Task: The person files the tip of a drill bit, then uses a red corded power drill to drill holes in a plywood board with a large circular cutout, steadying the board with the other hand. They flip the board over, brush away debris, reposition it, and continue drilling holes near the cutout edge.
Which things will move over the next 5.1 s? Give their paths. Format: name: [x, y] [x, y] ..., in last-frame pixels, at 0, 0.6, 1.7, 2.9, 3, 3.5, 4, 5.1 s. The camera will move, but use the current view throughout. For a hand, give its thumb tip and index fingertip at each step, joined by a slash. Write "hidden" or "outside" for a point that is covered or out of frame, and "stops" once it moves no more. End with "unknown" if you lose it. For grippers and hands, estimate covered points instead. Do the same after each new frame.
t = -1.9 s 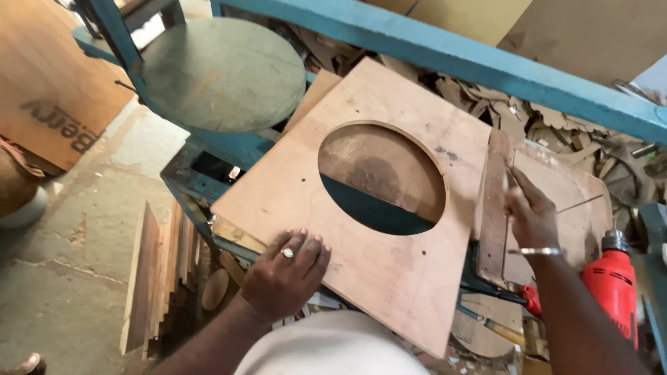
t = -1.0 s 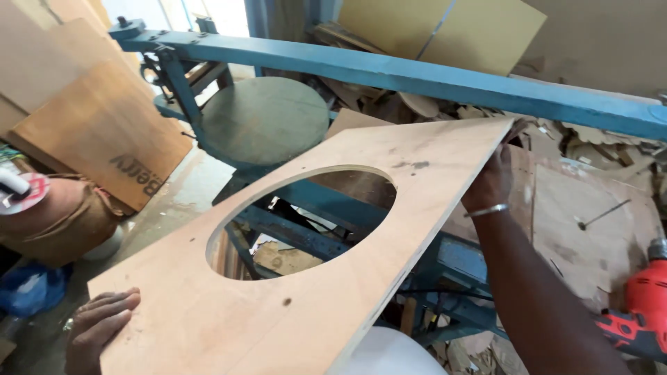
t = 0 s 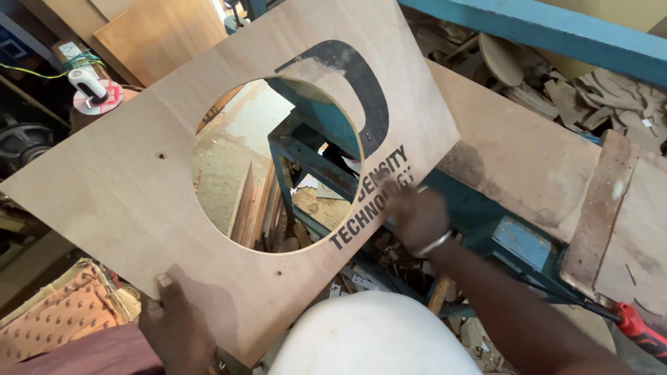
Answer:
plywood board with round cutout and black lettering: [193, 167] [184, 176] [184, 188] [204, 214] [204, 214] [199, 218] [188, 218] [192, 229]
small dark sandpaper piece: [384, 184] [381, 185] [291, 64] [160, 133] [160, 160] [157, 191] [283, 271] [291, 276]
left hand: [162, 275]/[174, 277] [165, 287]/[176, 294] [181, 293]/[175, 294] [194, 294]/[194, 299] [196, 292]/[195, 302] [188, 287]/[192, 299] [178, 288]/[182, 296] [181, 294]/[185, 298]
right hand: [384, 198]/[383, 178] [385, 204]/[377, 183] [318, 92]/[309, 61] [201, 176]/[158, 154] [198, 181]/[161, 163] [206, 189]/[167, 175] [309, 275]/[285, 270] [304, 284]/[286, 274]

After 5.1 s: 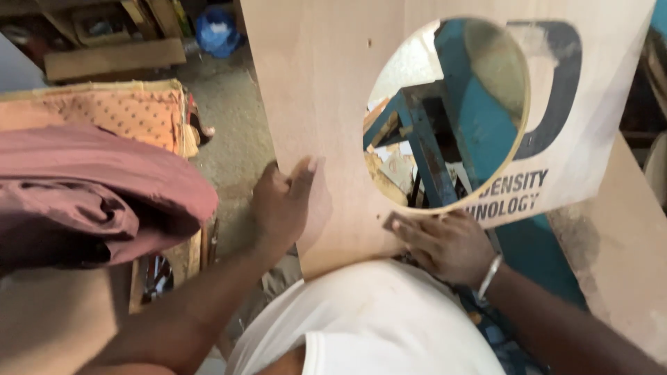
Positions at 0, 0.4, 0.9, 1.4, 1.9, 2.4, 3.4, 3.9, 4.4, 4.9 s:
plywood board with round cutout and black lettering: [360, 115] [366, 112] [368, 117] [371, 114] [377, 114] [372, 120] [373, 119] [375, 108] [370, 104] [369, 107]
small dark sandpaper piece: [394, 222] [391, 228] [419, 207] [466, 200] [486, 228] [561, 60] [392, 58] [391, 172] [405, 202] [403, 208]
left hand: [312, 160]/[302, 165] [316, 162]/[301, 169] [318, 165]/[301, 179] [319, 166]/[302, 176] [324, 167]/[306, 174] [322, 177]/[313, 177] [325, 177]/[315, 173] [328, 170]/[314, 172] [322, 165]/[309, 172] [321, 164]/[312, 161]
right hand: [398, 237]/[390, 216] [398, 249]/[389, 224] [426, 238]/[429, 207] [477, 216]/[475, 197] [495, 241]/[497, 223] [533, 76]/[562, 55] [421, 98]/[419, 30] [417, 204]/[396, 157] [425, 227]/[402, 186] [418, 234]/[395, 187]

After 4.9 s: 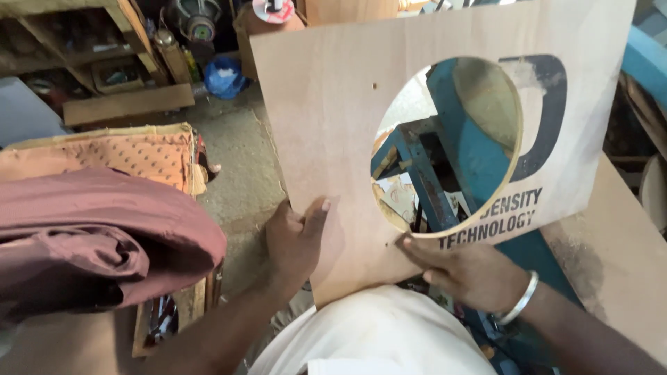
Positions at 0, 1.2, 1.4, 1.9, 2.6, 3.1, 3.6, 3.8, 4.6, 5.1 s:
plywood board with round cutout and black lettering: [367, 151] [374, 148] [373, 144] [369, 138] [366, 144] [364, 138] [363, 143] [362, 145] [356, 141] [363, 130]
small dark sandpaper piece: [402, 241] [405, 230] [494, 228] [494, 209] [570, 166] [539, 155] [548, 128] [594, 126] [522, 183] [512, 229]
left hand: [326, 202]/[316, 200] [329, 204]/[317, 205] [326, 203]/[317, 199] [322, 200]/[312, 198] [318, 209]/[312, 207] [315, 212]/[307, 208] [315, 211]/[304, 207] [313, 212]/[303, 211] [309, 206]/[297, 204] [315, 200]/[301, 195]
right hand: [417, 265]/[394, 221] [419, 267]/[412, 227] [483, 258]/[479, 225] [475, 245]/[479, 215] [543, 203]/[556, 168] [548, 182]/[546, 154] [547, 163]/[557, 127] [561, 160]/[577, 125] [519, 202]/[521, 187] [508, 252]/[514, 229]

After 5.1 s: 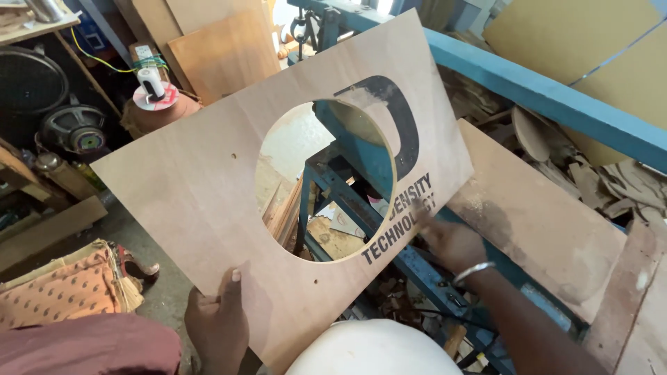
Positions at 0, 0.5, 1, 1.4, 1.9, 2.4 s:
plywood board with round cutout and black lettering: [253, 193] [249, 188] [255, 185] [254, 185] [258, 183] [257, 178]
small dark sandpaper piece: [417, 210] [425, 198] [385, 224] [448, 199] [460, 195] [513, 204]
left hand: [236, 274]/[224, 275] [236, 269]/[225, 273] [242, 271]/[227, 286] [231, 268]/[221, 267] [234, 267]/[225, 260] [231, 261]/[222, 254]
right hand: [424, 231]/[419, 209] [418, 223]/[417, 202] [407, 241]/[402, 215] [449, 229]/[450, 206] [464, 224]/[464, 202] [504, 227]/[513, 207]

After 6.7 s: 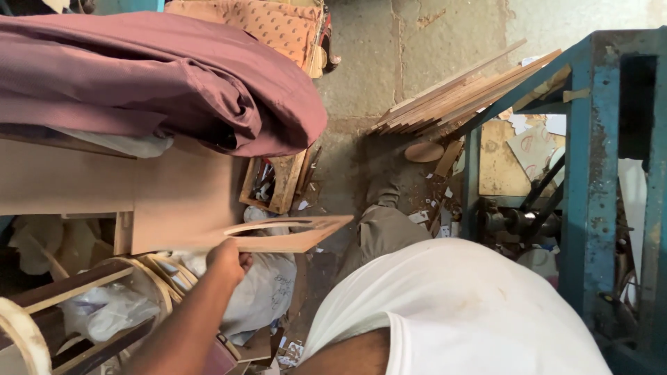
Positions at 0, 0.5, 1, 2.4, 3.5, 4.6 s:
plywood board with round cutout and black lettering: [287, 235] [293, 217] [294, 204] [316, 167] [312, 135] [326, 143]
plywood board with round cutout and green stamp: [453, 83] [453, 83] [453, 83] [453, 83] [453, 83] [470, 66]
left hand: [237, 240]/[239, 239] [281, 219]/[287, 217] [297, 194]/[300, 198] [305, 174]/[295, 169] [287, 137]/[285, 140] [424, 104]/[419, 102]

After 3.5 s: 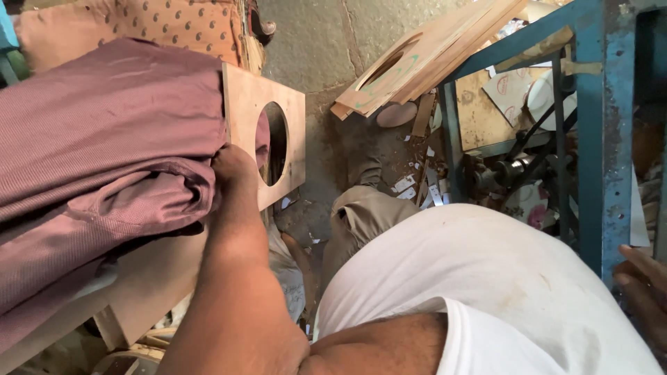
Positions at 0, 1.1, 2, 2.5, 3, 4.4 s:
plywood board with round cutout and black lettering: [261, 139] [280, 147] [280, 147] [280, 147] [280, 147] hidden
small dark sandpaper piece: hidden hidden [564, 250] hidden hidden outside
plywood board with round cutout and green stamp: [401, 57] [424, 30] outside outside outside outside
left hand: [233, 152]/[231, 155] [380, 80]/[373, 77] outside/[95, 18] unknown
right hand: [619, 280]/[618, 251] [606, 350]/[615, 328] [577, 280]/[585, 244] unknown

